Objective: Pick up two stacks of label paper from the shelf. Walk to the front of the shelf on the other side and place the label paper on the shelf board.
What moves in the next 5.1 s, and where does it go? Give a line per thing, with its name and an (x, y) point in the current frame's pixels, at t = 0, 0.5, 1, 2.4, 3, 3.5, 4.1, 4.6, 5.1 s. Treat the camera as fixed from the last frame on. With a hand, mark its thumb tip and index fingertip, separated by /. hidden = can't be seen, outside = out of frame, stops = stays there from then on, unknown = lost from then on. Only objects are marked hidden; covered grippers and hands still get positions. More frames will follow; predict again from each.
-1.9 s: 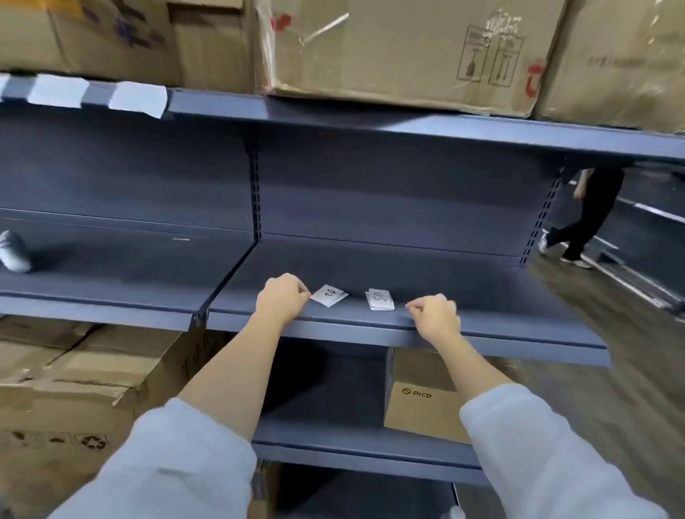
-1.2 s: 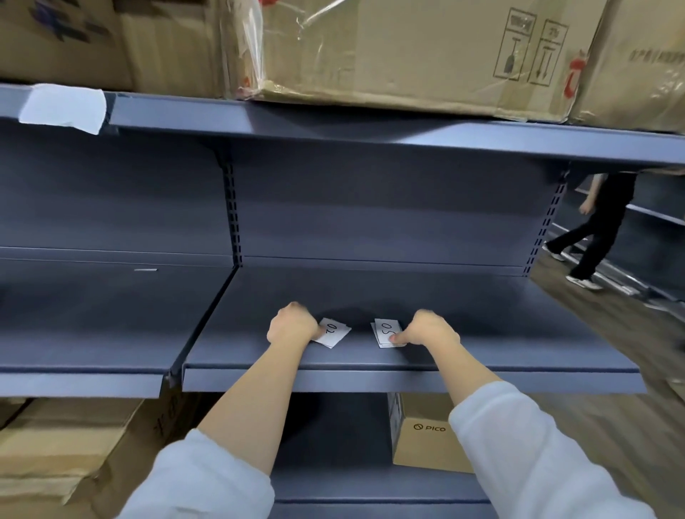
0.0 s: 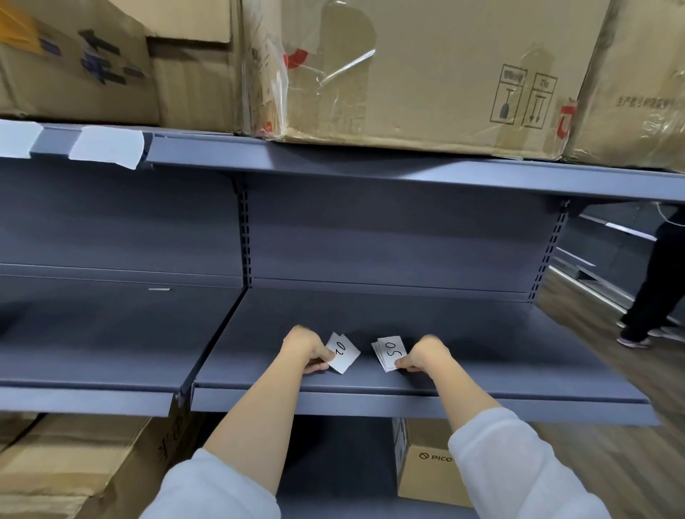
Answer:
white paper label 02: (341, 353) (348, 353) (523, 371) hidden hidden hidden hidden hidden hidden
stack of white paper labels topped by 05: (390, 353) (392, 350) (619, 406) hidden hidden hidden hidden hidden hidden
left hand: (330, 360)/(322, 355) (337, 358)/(334, 357) (519, 386)/(516, 388) unknown
right hand: (395, 364)/(411, 359) (397, 359)/(414, 360) (619, 428)/(641, 434) unknown

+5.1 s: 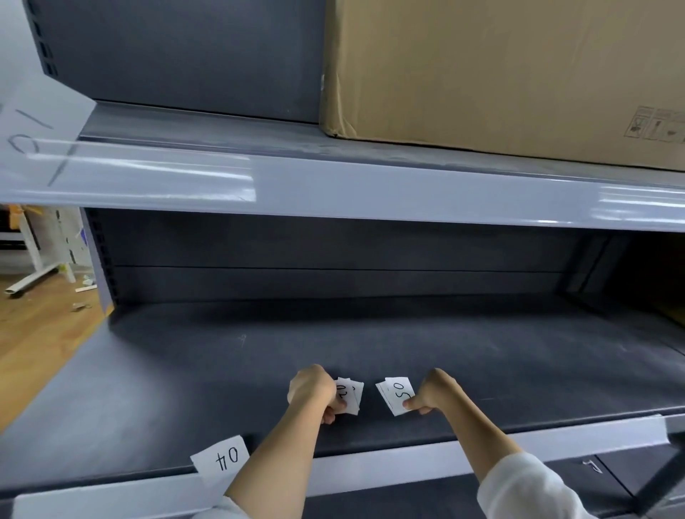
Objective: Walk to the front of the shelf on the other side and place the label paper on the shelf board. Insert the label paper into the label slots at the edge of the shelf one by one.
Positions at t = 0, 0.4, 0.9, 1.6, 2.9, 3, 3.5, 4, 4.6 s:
white paper label 01: (43, 128) (43, 128) (43, 128) (43, 128) (53, 137) (60, 136) (88, 148) (79, 159) (83, 154)
left hand: (338, 409)/(327, 408) (319, 375)/(319, 386) outside/(255, 492) outside outside outside outside outside outside
right hand: (405, 405)/(422, 399) (413, 380)/(422, 391) outside (285, 456)/(311, 453) (31, 80)/(40, 98) (46, 76)/(58, 102) (114, 112)/(120, 130) (122, 133)/(109, 140) (167, 102)/(170, 121)

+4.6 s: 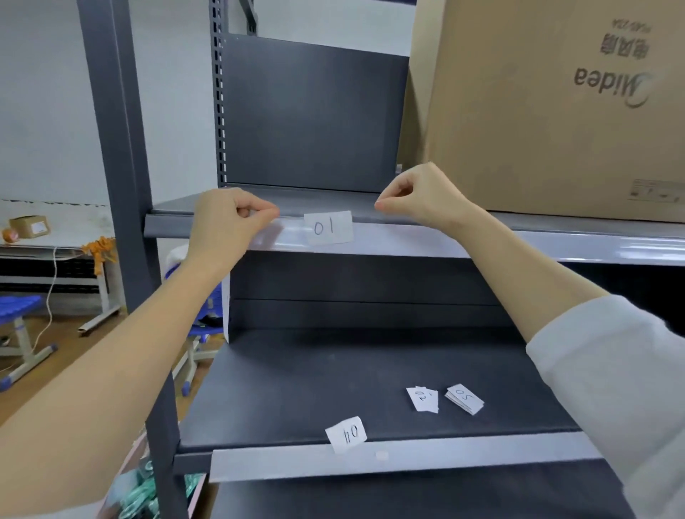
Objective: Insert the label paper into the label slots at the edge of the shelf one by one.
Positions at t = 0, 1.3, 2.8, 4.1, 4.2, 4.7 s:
white paper label 02: (422, 398) (422, 398) (403, 378) (397, 402) stops
left hand: (273, 204)/(274, 205) (427, 365)/(430, 368) (394, 381)/(387, 386) (418, 389)/(420, 381) (418, 392)/(420, 381) (422, 394)/(419, 390)
right hand: (376, 203)/(375, 212) (495, 349)/(493, 357) (472, 359)/(480, 364) (510, 364)/(515, 368) (510, 366)/(516, 369) (515, 368)/(521, 371)

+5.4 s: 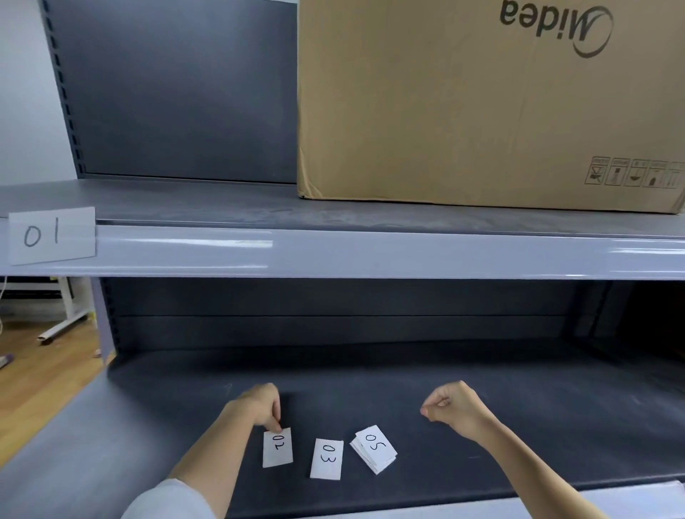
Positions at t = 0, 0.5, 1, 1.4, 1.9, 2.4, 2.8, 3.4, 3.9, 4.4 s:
white paper label 02: (277, 447) (283, 456) (285, 455) (290, 446) outside outside outside (499, 257) (434, 194) (427, 221)
left hand: (279, 428)/(278, 418) (273, 447)/(266, 438) (269, 449)/(268, 445) (272, 454)/(266, 456) outside outside outside (329, 241)/(330, 248) (370, 237)/(377, 234) (368, 231)/(374, 237)
right hand: (422, 409)/(424, 418) (415, 411)/(417, 419) (416, 425)/(417, 434) (416, 458)/(420, 475) outside outside outside (532, 246)/(528, 263) (458, 187)/(467, 201) (442, 206)/(460, 221)

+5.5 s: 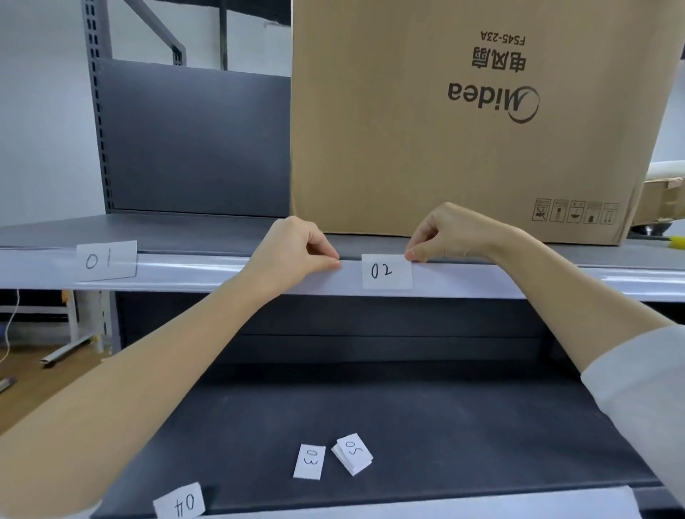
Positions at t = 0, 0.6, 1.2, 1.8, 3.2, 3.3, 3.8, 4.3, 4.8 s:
white paper label 03: (309, 461) (309, 461) (309, 461) (309, 461) (328, 429) (345, 435) (492, 481) outside outside
left hand: (338, 260)/(337, 260) (305, 374)/(310, 367) (269, 448)/(274, 447) (277, 449)/(280, 450) (286, 463)/(288, 472) (294, 461)/(295, 467) (371, 471)/(376, 443) (516, 485)/(491, 431) (594, 302)/(583, 276)
right hand: (405, 253)/(407, 260) (419, 361)/(422, 372) (367, 451)/(365, 467) (335, 465)/(335, 479) (349, 437)/(346, 441) (369, 439)/(368, 444) (522, 474)/(526, 492) outside outside

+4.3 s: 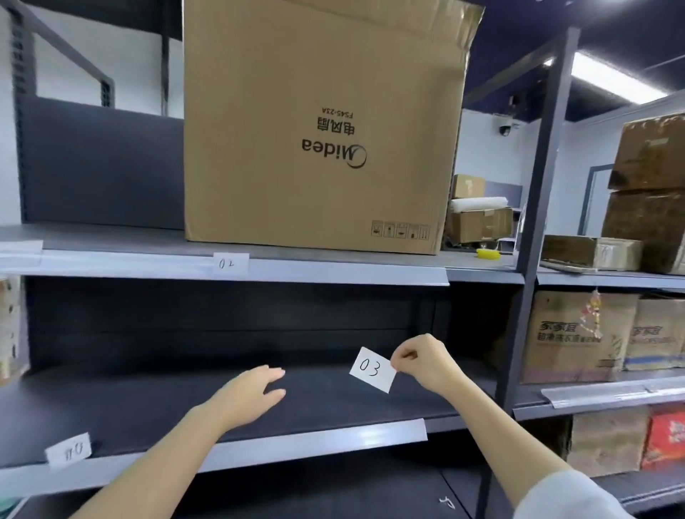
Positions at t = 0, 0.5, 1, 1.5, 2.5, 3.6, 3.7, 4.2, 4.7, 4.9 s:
white paper label 03: (374, 369) (400, 289) (391, 252) (386, 254) (389, 273) (387, 273) (387, 273) (387, 273) hidden hidden
left hand: (284, 385)/(286, 362) (345, 281)/(350, 268) (360, 262)/(363, 266) (364, 260)/(363, 264) (361, 260)/(361, 264) (273, 309)/(275, 304) (215, 349)/(220, 339) outside outside outside/(4, 463)
right hand: (398, 362)/(393, 372) (417, 282)/(414, 286) (402, 246)/(403, 253) (399, 245)/(396, 250) (395, 263)/(395, 265) (344, 301)/(341, 303) (316, 332)/(315, 335) (216, 411)/(212, 419) (150, 425)/(144, 433) (141, 408)/(138, 414)

